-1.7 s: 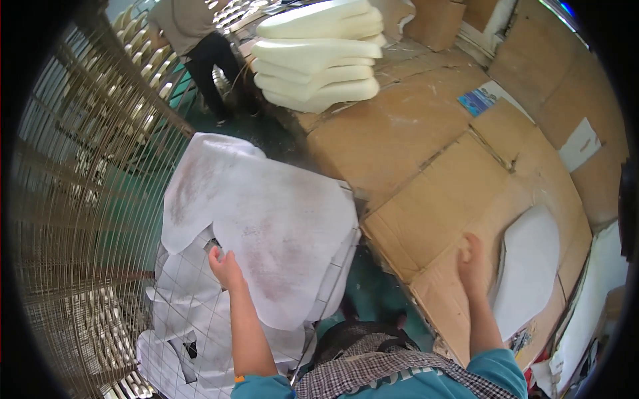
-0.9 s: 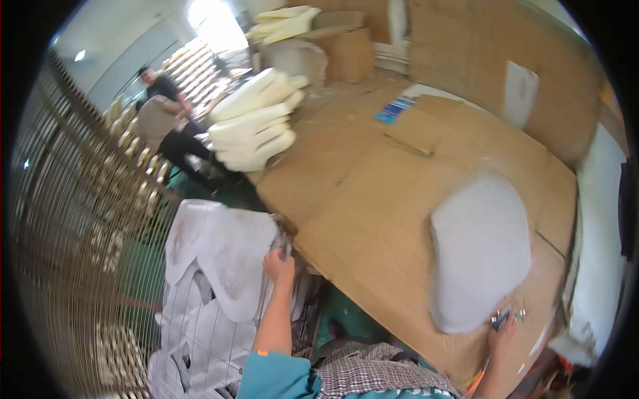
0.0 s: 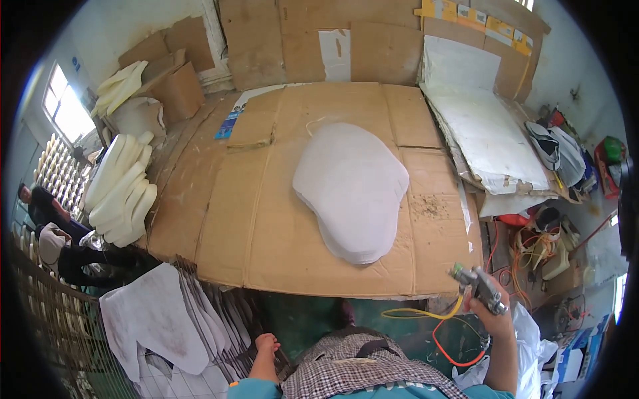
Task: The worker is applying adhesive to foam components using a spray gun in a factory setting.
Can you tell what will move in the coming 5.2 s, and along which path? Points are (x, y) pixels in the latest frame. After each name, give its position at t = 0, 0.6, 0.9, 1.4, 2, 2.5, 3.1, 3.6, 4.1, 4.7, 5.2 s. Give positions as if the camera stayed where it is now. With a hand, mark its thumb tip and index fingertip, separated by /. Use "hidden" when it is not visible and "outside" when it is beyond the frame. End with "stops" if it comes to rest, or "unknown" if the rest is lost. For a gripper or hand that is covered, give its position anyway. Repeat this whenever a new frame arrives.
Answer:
metal spray gun: (483, 287) (496, 278) (497, 274) (493, 282) (494, 253) (495, 257) (496, 268) (489, 286) (496, 288) (487, 300) (495, 289)
left hand: (272, 337)/(274, 335) (279, 313)/(280, 310) (304, 262)/(304, 259) (339, 240)/(330, 236) (341, 236)/(338, 238) (356, 231)/(349, 227) unknown
right hand: (473, 300)/(476, 272) (484, 291)/(489, 265) (486, 287)/(489, 261) (485, 297)/(486, 270) (482, 271)/(485, 245) (488, 269)/(490, 247) (485, 285)/(485, 265) (480, 301)/(480, 276) (486, 304)/(491, 279) (477, 317)/(478, 288) (483, 304)/(490, 276)

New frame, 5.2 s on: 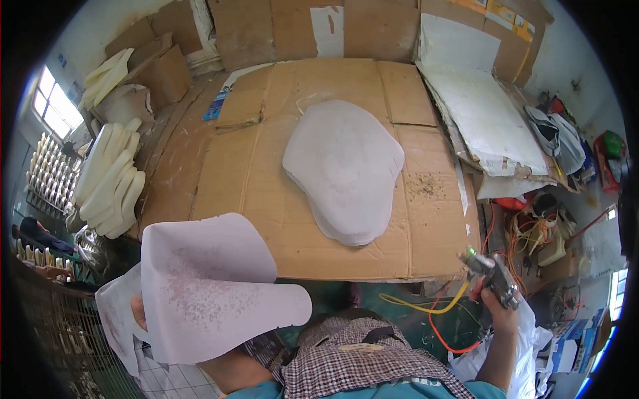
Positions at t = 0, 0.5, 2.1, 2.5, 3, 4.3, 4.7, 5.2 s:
metal spray gun: (495, 276) (495, 291) (405, 203) stops
white-backed seat cover sheet: hidden (218, 284) (250, 345) (220, 395) outside outside outside outside
right hand: (482, 292)/(490, 262) (486, 306)/(489, 276) (294, 241)/(276, 230) (184, 317)/(162, 291) outside outside outside (184, 395)/(180, 393)

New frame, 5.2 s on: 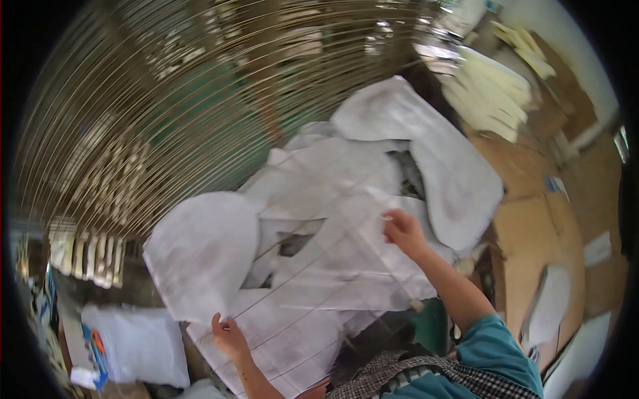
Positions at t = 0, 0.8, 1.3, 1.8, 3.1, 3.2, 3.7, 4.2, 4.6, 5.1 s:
metal spray gun: (533, 354) (533, 354) (533, 354) (533, 354) (533, 354) (533, 354) (533, 354) (533, 356) (531, 352) (546, 386)
white-backed seat cover sheet: (549, 304) (551, 308) (553, 309) (532, 307) (274, 332) (267, 335) (274, 330) hidden hidden hidden
left hand: (231, 319)/(220, 313) (514, 327)/(513, 322) (529, 331)/(524, 335) (510, 324)/(509, 319) (197, 363)/(196, 358) (196, 366)/(195, 362) (200, 313)/(192, 309) (447, 284)/(448, 279) (517, 338)/(526, 329) (505, 329)/(507, 324)
right hand: (390, 226)/(387, 219) (524, 338)/(525, 339) (528, 337)/(526, 339) (542, 330)/(546, 332) (343, 360)/(345, 358) (338, 364)/(342, 362) (424, 335)/(423, 333) (518, 367)/(527, 366) (520, 359)/(530, 357) (537, 388)/(545, 381)

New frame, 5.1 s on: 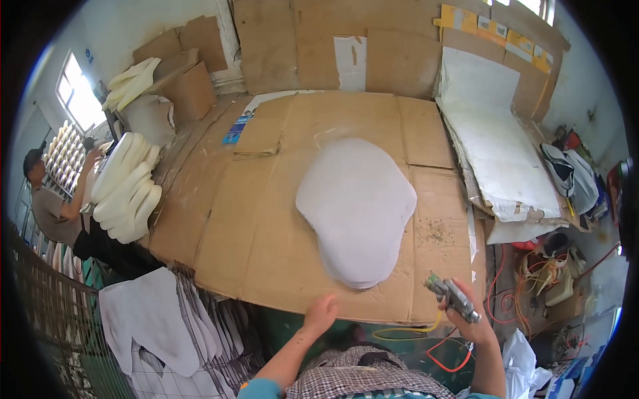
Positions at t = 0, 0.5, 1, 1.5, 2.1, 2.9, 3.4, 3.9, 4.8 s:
metal spray gun: (455, 297) (481, 308) (496, 310) (501, 337) (497, 337) (505, 307) (504, 300) (493, 319) (496, 349)
left hand: (334, 307)/(333, 297) (294, 336)/(295, 332) (299, 332)/(298, 327) (314, 298)/(315, 296) (341, 266)/(332, 261) (342, 263)/(338, 264) (345, 255)/(339, 245) unknown
right hand: (448, 308)/(452, 282) (468, 322)/(475, 296) (478, 326)/(487, 298) (487, 351)/(496, 324) (488, 348)/(493, 325) (491, 327)/(494, 301) (495, 314)/(491, 309) (481, 335)/(487, 309) (483, 361)/(493, 334)

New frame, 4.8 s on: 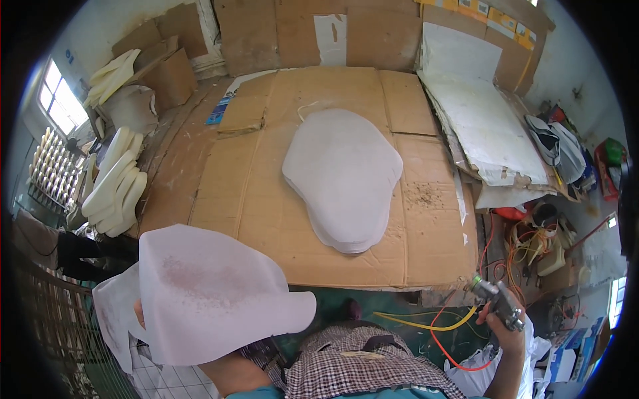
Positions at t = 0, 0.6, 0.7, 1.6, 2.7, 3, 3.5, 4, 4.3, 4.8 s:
metal spray gun: (500, 301) (504, 296) (502, 302) (496, 293) (502, 293) (477, 226) (408, 222) stops
white-backed seat cover sheet: hidden hidden hidden hidden (214, 290) (212, 289) (210, 262) (157, 372) (134, 382) (159, 396)
right hand: (489, 315)/(495, 287) (490, 314)/(496, 289) (490, 314)/(497, 289) (485, 313)/(491, 285) (494, 306)/(495, 281) (465, 232)/(466, 227) (320, 258)/(305, 270) (173, 261)/(165, 240) (98, 322)/(92, 303) (160, 371)/(151, 351)

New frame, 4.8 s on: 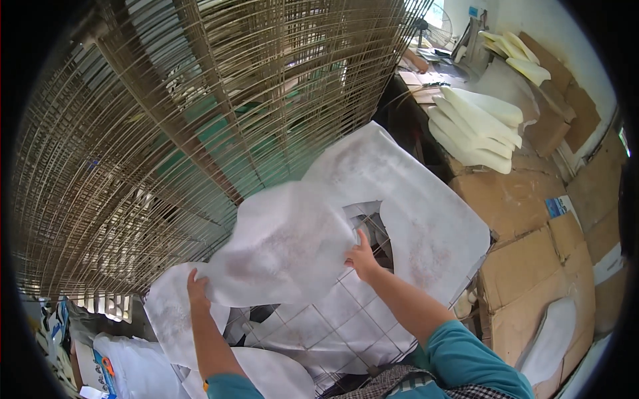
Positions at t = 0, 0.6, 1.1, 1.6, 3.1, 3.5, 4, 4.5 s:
white-backed seat cover sheet: (550, 339) (550, 339) (550, 339) (547, 346) (373, 336) (323, 333) (320, 334) (316, 333)
left hand: (206, 279)/(197, 267) (204, 286)/(192, 281) (404, 300)/(404, 291) (501, 367)/(502, 365) (252, 341)/(248, 322) (232, 336)/(230, 329) (225, 318)/(220, 304) (213, 326)/(206, 319)
right hand: (345, 254)/(358, 231) (416, 278)/(416, 261) (512, 371)/(515, 367) (513, 376)/(514, 376) (450, 346)/(454, 340) (392, 346)/(395, 345) (386, 343)/(392, 330) (383, 352)/(386, 345)

